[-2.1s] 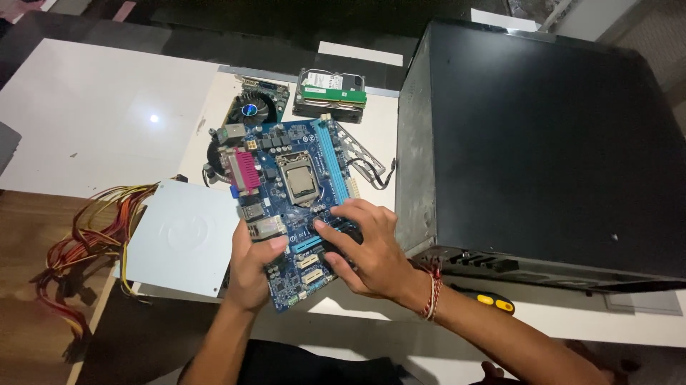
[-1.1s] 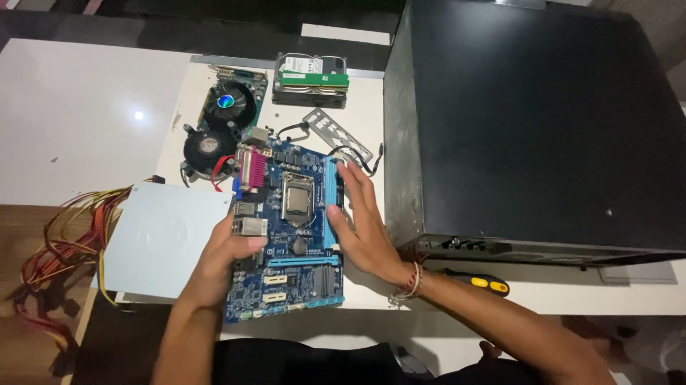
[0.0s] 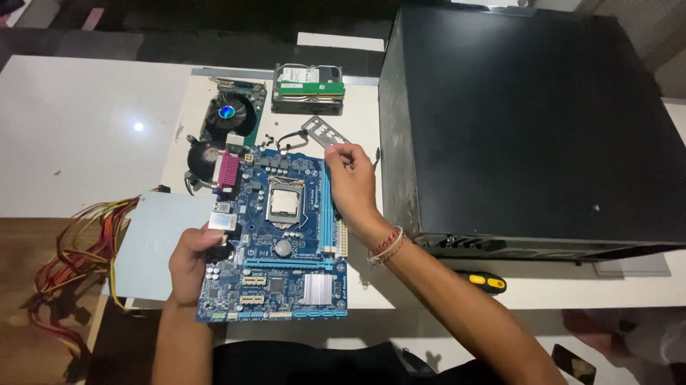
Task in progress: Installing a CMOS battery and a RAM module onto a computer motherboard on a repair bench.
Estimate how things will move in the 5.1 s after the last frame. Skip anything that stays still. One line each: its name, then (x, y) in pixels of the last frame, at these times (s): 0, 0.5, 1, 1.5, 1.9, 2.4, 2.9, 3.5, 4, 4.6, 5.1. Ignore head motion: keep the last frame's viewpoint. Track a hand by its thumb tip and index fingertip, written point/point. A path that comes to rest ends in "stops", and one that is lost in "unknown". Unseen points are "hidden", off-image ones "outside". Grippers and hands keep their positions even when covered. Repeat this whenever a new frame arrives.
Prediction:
blue motherboard: (277, 232) (277, 232) (277, 232) (276, 233) (276, 233) (277, 230) (275, 230) (263, 245) (261, 247) (263, 241) (262, 251)
left hand: (207, 241)/(218, 240) (211, 240)/(225, 239) (213, 242)/(226, 240) (215, 241)/(225, 239) (215, 239)/(226, 238) (214, 238)/(223, 238) (205, 254)/(212, 247) (205, 283)/(206, 281) (204, 290)/(207, 287) (204, 285)/(208, 279) (207, 282)/(217, 275)
right hand: (328, 151)/(327, 149) (329, 153)/(330, 149) (325, 157)/(327, 149) (325, 156)/(328, 150) (326, 156)/(329, 150) (328, 153)/(334, 151) (339, 158)/(335, 152) (305, 151)/(305, 143) (303, 149)/(302, 143) (291, 233)/(286, 204) (324, 306)/(317, 253)

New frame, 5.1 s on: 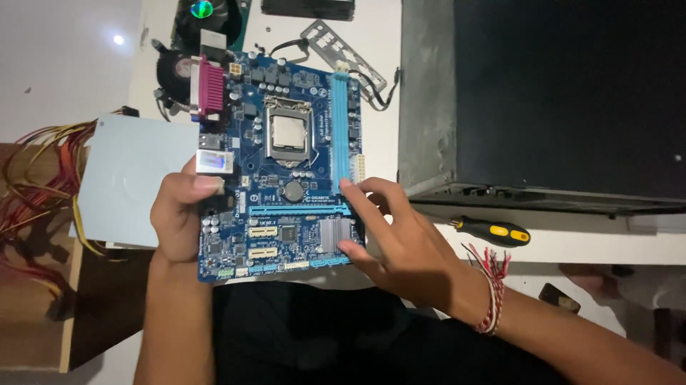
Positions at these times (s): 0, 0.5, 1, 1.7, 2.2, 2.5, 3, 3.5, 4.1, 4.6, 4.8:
blue motherboard: (282, 167) (274, 160) (272, 161) (271, 161) (271, 162) (271, 162) (273, 161) (281, 166) (287, 169) (294, 174) (293, 175)
left hand: (203, 189)/(221, 181) (175, 186)/(182, 187) (171, 189)/(178, 188) (163, 189)/(170, 186) (167, 187)/(168, 187) (165, 188)/(168, 185) (168, 186)/(169, 183) (174, 191)/(185, 190) (203, 202)/(212, 194) (216, 191)/(227, 191) (219, 193)/(232, 192)
right hand: (340, 247)/(345, 184) (316, 282)/(341, 190) (315, 272)/(340, 192) (317, 266)/(354, 191) (314, 272)/(350, 193) (314, 271)/(350, 193) (314, 269)/(350, 197) (321, 274)/(355, 202) (343, 268)/(364, 243) (376, 255)/(377, 257) (384, 256)/(377, 254)

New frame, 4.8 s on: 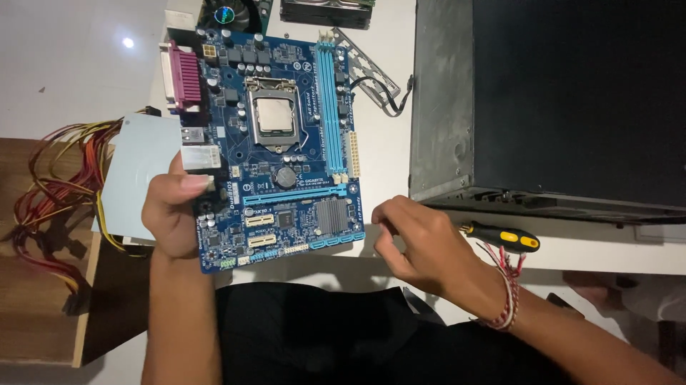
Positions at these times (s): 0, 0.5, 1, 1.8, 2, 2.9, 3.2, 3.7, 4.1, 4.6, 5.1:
blue motherboard: (273, 151) (252, 165) (237, 175) (229, 175) (231, 175) (234, 173) (233, 172) (232, 169) (230, 175) (221, 171) (239, 179)
green RAM module: (311, 28) (311, 28) (311, 28) (311, 28) (311, 28) (360, 90) (352, 87) (367, 109) (383, 132) (411, 174) (367, 156)
left hand: (194, 179)/(207, 176) (155, 211)/(156, 203) (115, 229)/(150, 141) (104, 228)/(152, 157) (111, 227)/(158, 162) (112, 225)/(164, 164) (111, 225)/(164, 159) (116, 216)/(157, 171) (116, 214)/(160, 172) (114, 213)/(121, 217) (153, 219)/(169, 219)
right hand: (382, 229)/(375, 227) (343, 214)/(342, 214) (273, 199)/(278, 183) (293, 76)/(300, 59) (302, 72)/(302, 51) (306, 74)/(304, 56) (304, 74)/(303, 56) (323, 45)/(318, 49) unknown

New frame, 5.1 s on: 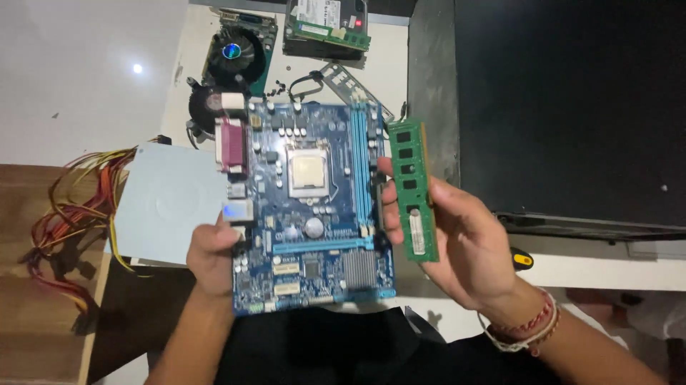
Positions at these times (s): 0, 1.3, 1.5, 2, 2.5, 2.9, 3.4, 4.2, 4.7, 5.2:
green RAM module: (413, 190) (441, 168) (439, 164) (426, 180) (396, 189) (388, 190) (389, 185) (387, 177) (388, 169) (382, 164)
left hand: (237, 235)/(248, 236) (224, 235)/(261, 192) (220, 239)/(256, 183) (231, 231)/(272, 198) (248, 228)/(261, 214) (242, 226)/(289, 170) (249, 229)/(250, 231) (246, 228)/(288, 179) (249, 232)/(270, 211) (245, 234)/(279, 192)
right hand: (433, 184)/(380, 164) (441, 182)/(403, 142) (444, 179)/(405, 138) (437, 189)/(405, 148) (425, 200)/(398, 159) (422, 199)/(382, 168) (424, 193)/(383, 164) (416, 194)/(384, 156) (404, 191)/(395, 149) (397, 197)/(407, 144)

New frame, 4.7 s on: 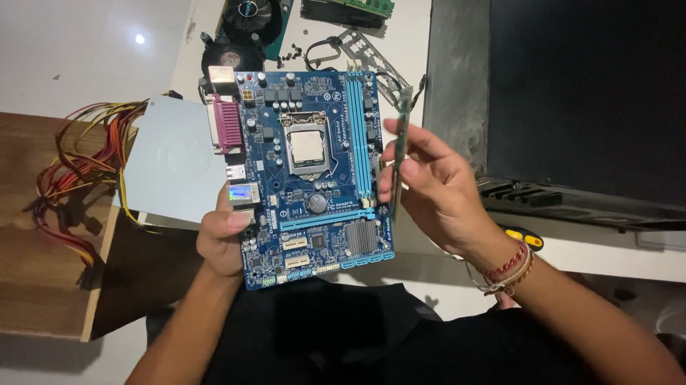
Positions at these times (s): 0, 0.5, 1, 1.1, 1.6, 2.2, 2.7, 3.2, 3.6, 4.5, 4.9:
green RAM module: (401, 153) (393, 147) (380, 151) (379, 149) (388, 140) (399, 143) (412, 180) (392, 158) (389, 150) (398, 131) (368, 148)
left hand: (244, 216)/(263, 193) (241, 219)/(270, 173) (242, 221)/(273, 167) (242, 219)/(274, 168) (240, 219)/(249, 214) (243, 219)/(268, 182) (241, 219)/(266, 183) (245, 221)/(247, 192) (243, 225)/(258, 183) (240, 220)/(261, 196) (238, 219)/(244, 223)
right hand: (402, 167)/(386, 124) (394, 173)/(397, 118) (391, 176)/(391, 133) (395, 169)/(390, 128) (403, 162)/(396, 121) (399, 164)/(400, 135) (400, 186)/(411, 167) (405, 167)/(401, 166) (385, 167)/(394, 138) (405, 153)/(396, 119) (386, 166)/(373, 127)

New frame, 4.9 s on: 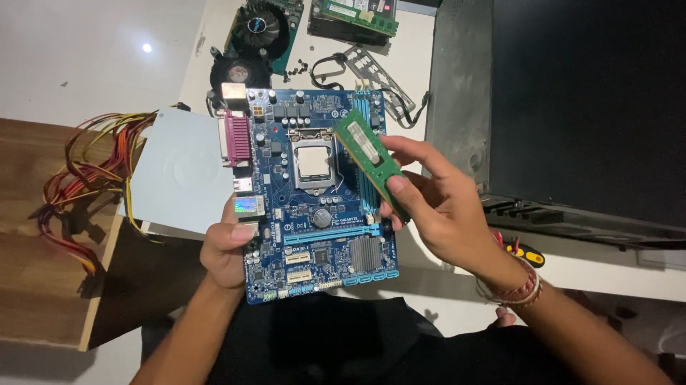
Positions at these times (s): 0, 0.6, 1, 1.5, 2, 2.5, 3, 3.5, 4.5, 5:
green RAM module: (376, 165) (365, 167) (367, 170) (384, 189) (412, 179) (417, 179) (412, 165) (392, 149) (390, 134) (401, 194)
left hand: (245, 231)/(251, 235) (249, 231)/(280, 196) (247, 230)/(271, 207) (246, 230)/(258, 225) (243, 234)/(249, 238) (245, 231)/(271, 201) (246, 231)/(277, 194) (253, 231)/(281, 172) (257, 232)/(285, 164) (244, 229)/(264, 206)
right hand: (393, 182)/(381, 144) (390, 185)/(390, 159) (395, 181)/(391, 157) (406, 175)/(409, 139) (415, 164)/(409, 137) (413, 160)/(402, 143) (409, 144)/(405, 145) (398, 126)/(392, 115) (381, 155)/(387, 113) (401, 209)/(402, 186)

